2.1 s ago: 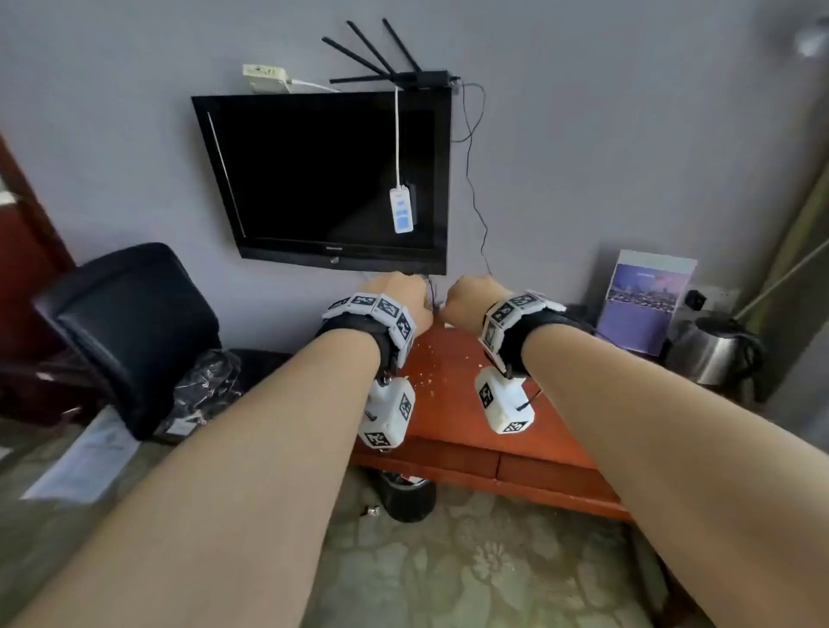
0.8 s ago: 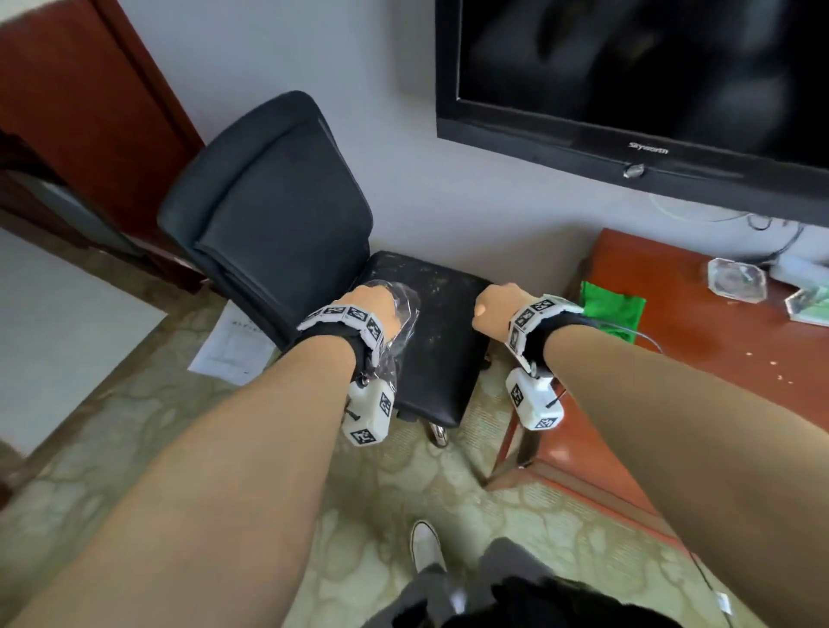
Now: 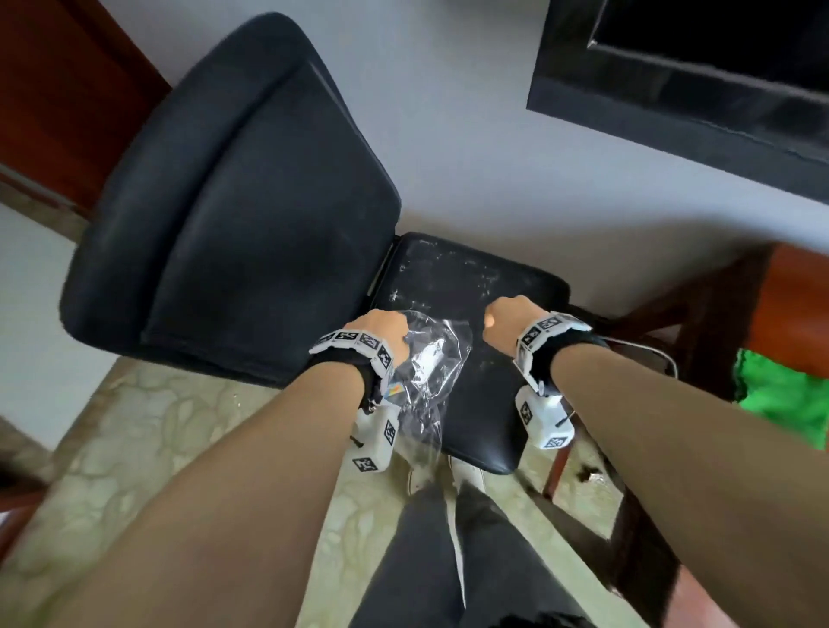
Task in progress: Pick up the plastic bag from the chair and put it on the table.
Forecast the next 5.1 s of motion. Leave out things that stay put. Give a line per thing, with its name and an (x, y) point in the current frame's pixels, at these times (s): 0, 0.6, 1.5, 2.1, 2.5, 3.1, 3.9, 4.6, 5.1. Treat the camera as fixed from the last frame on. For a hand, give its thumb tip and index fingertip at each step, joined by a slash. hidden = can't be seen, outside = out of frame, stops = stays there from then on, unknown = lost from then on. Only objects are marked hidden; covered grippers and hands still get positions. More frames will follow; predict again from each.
clear plastic bag: (431, 375) (430, 373) (570, 367) (623, 394) (635, 410) (646, 459) outside outside outside
green cloth: (784, 395) (784, 395) (784, 395) (777, 393) (778, 392) outside outside outside outside
left hand: (397, 341)/(398, 338) (414, 324)/(420, 317) (546, 341)/(550, 349) (596, 376)/(595, 382) (613, 388)/(613, 393) (614, 433)/(612, 437) outside outside outside
right hand: (494, 328)/(494, 331) (464, 323)/(464, 324) (738, 411)/(735, 393) (735, 409)/(780, 382) (769, 419)/(786, 381) outside outside outside unknown

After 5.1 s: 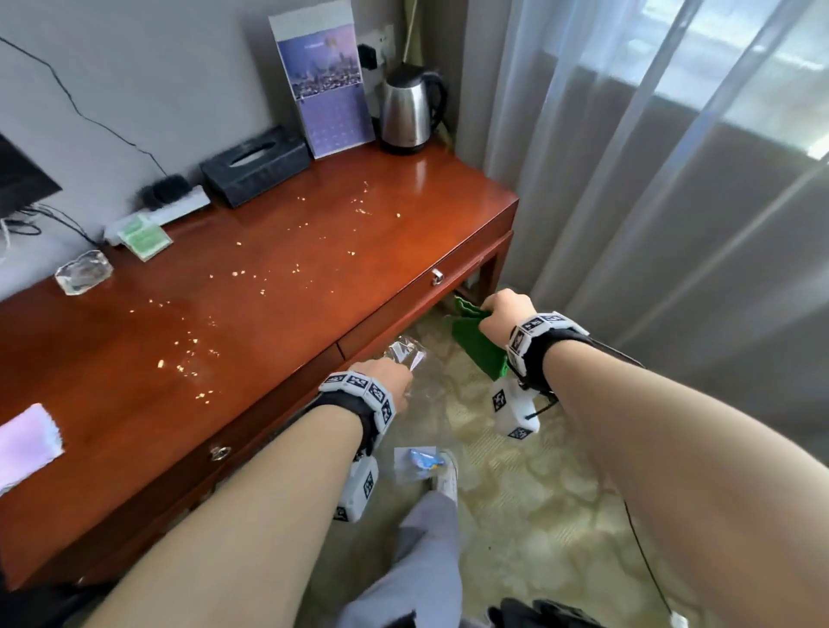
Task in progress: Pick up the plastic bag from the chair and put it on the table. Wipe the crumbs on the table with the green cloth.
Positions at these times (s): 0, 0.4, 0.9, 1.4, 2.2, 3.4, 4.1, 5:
clear plastic bag: (417, 421) (477, 317) (484, 289) (486, 271) (499, 278) (463, 277) (463, 259) (463, 251)
green cloth: (477, 337) (509, 241) (516, 247) (511, 255) (496, 265) (436, 189) (366, 137) (370, 197)
left hand: (399, 396)/(396, 394) (451, 303)/(456, 306) (460, 269)/(468, 272) (456, 257)/(467, 258) (464, 242)/(462, 266) (432, 297)/(437, 295) (446, 283)/(443, 292) (449, 277)/(443, 275)
right hand: (489, 322)/(480, 323) (520, 233)/(520, 238) (511, 233)/(478, 239) (471, 267)/(482, 263) (471, 268)/(473, 268) (435, 188)/(440, 181) (378, 137)/(372, 136) (382, 195)/(365, 202)

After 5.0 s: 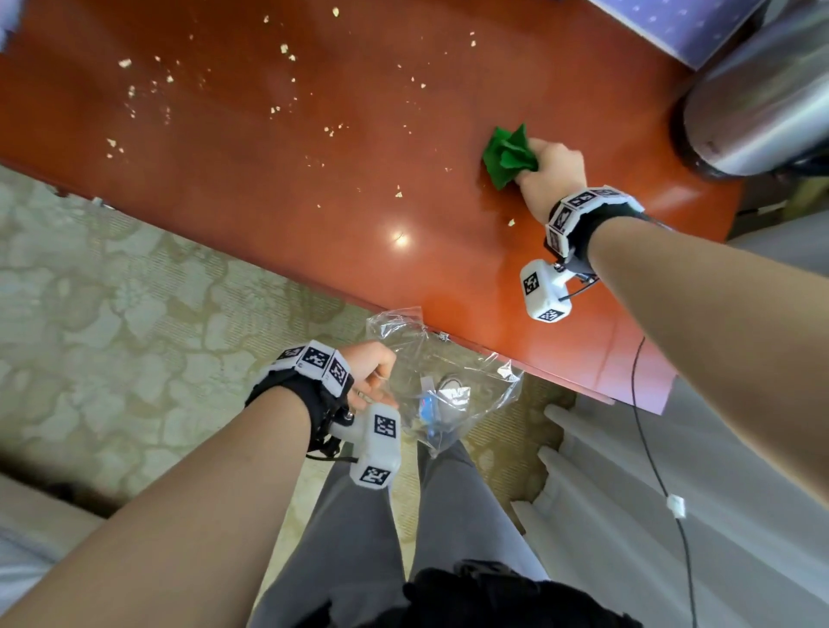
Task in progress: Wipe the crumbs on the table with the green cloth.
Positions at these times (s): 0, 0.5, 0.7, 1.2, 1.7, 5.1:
clear plastic bag: (443, 382) (442, 385) (445, 387) (444, 390) (455, 394) (322, 311)
green cloth: (508, 155) (501, 173) (500, 182) (491, 237) (466, 321) (450, 19)
left hand: (379, 380)/(371, 373) (385, 385)/(379, 382) (390, 381)/(380, 373) (394, 384)/(385, 373) (397, 381)/(411, 379) (273, 300)/(265, 290)
right hand: (529, 173)/(507, 152) (518, 188)/(502, 166) (513, 193)/(500, 185) (503, 245)/(494, 243) (478, 329)/(469, 328) (450, 36)/(459, 22)

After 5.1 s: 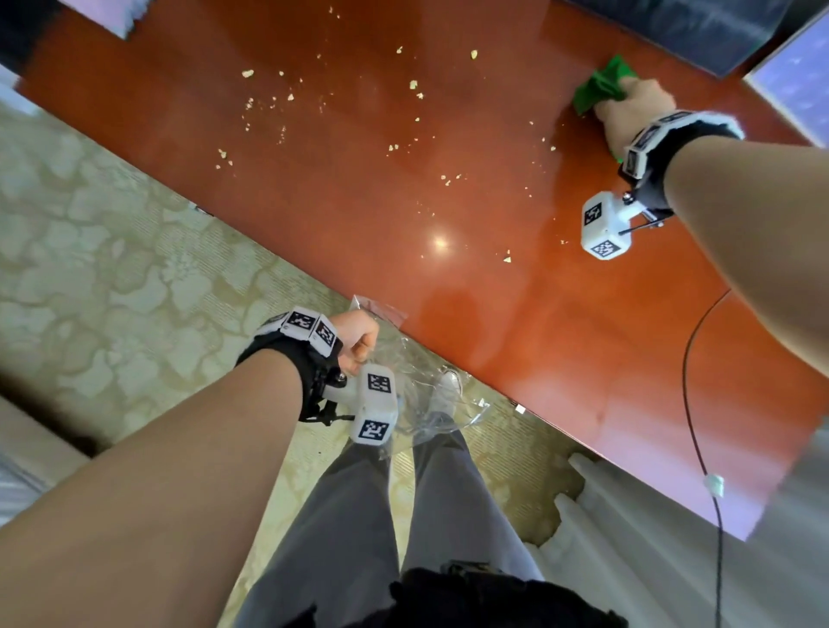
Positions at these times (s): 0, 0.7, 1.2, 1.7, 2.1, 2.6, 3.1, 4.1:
clear plastic bag: (417, 375) (432, 397) (427, 408) (423, 419) (417, 431) (423, 428) (426, 417) (418, 446)
green cloth: (601, 87) (518, 207) (478, 296) (446, 364) (458, 378) (550, 320) (563, 244) (442, 409)
left hand: (368, 354)/(364, 346) (376, 363)/(383, 353) unknown
right hand: (600, 106)/(607, 89) (519, 229)/(528, 188) (477, 317)/(490, 285) (451, 376)/(447, 365) (460, 373)/(461, 368) (563, 301)/(558, 296) (570, 251)/(569, 235) (458, 419)/(457, 402)

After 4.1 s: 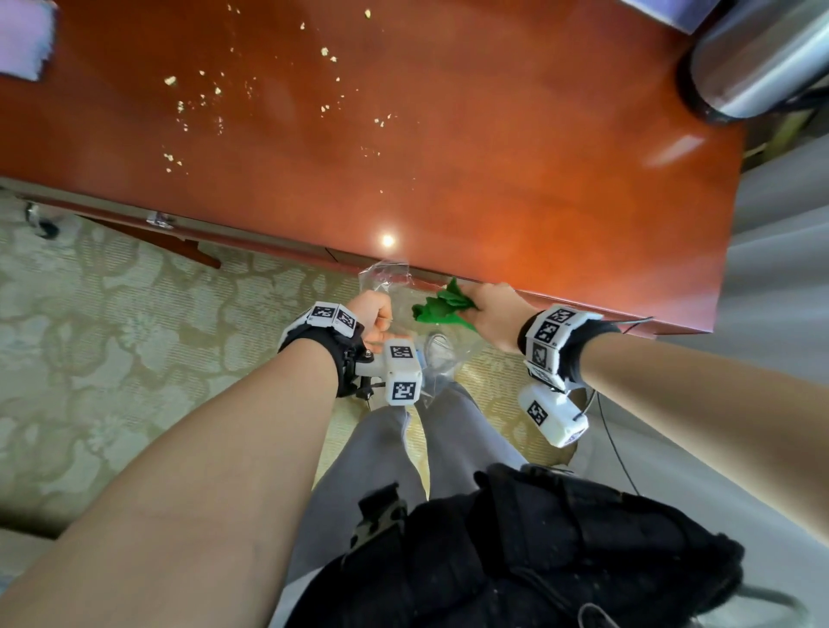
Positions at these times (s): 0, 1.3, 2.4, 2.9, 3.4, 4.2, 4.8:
clear plastic bag: (434, 337) (318, 313) (333, 263) (331, 265) (335, 274) (321, 291) (334, 286)
green cloth: (443, 307) (395, 188) outside (347, 1) (350, 135) (364, 240) (438, 96)
left hand: (387, 326)/(382, 312) (279, 332)/(260, 316) (274, 271)/(269, 263) (278, 269)/(268, 267) (278, 271)/(261, 261) (274, 287)/(257, 280) (279, 285)/(263, 275)
right hand: (459, 306)/(453, 299) (410, 175)/(403, 176) outside (354, 11)/(353, 9) (357, 149)/(352, 129) (373, 233)/(373, 234) (445, 98)/(442, 84)

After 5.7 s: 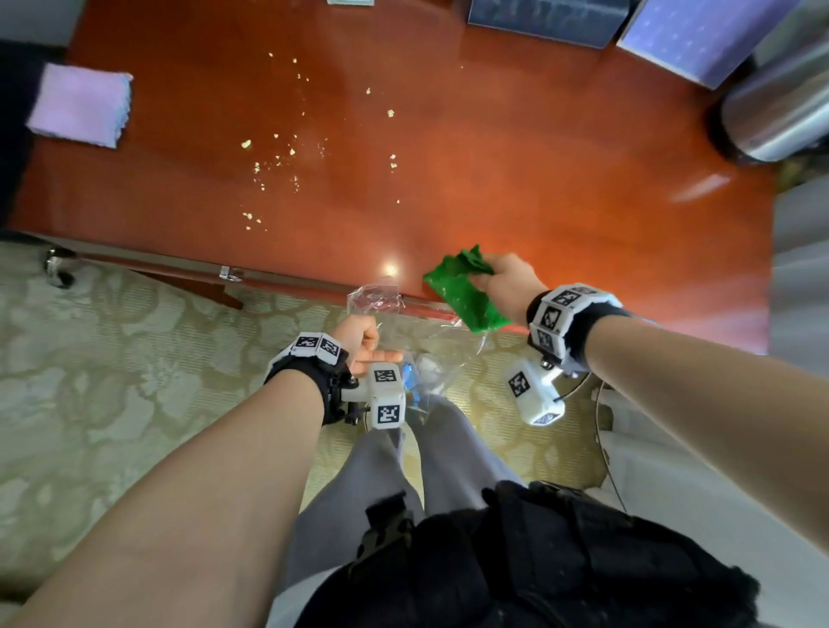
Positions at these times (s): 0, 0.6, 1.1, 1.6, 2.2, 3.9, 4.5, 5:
clear plastic bag: (417, 344) (361, 337) (368, 315) (366, 311) (373, 317) (291, 332) (296, 307) (280, 291)
green cloth: (464, 286) (458, 230) (440, 95) (363, 77) (371, 193) (363, 243) (352, 73) (336, 47)
left hand: (371, 345)/(362, 338) (317, 354)/(307, 354) (318, 321)/(304, 318) (315, 315)/(299, 309) (318, 313)/(307, 309) (250, 348)/(234, 348) (242, 312)/(231, 304) (219, 299)/(196, 286)
right hand: (475, 273)/(470, 270) (467, 214)/(459, 212) (456, 94)/(452, 82) (377, 87)/(370, 69) (383, 203)/(376, 174) (367, 227)/(364, 216) (352, 70)/(352, 78) (334, 44)/(341, 52)

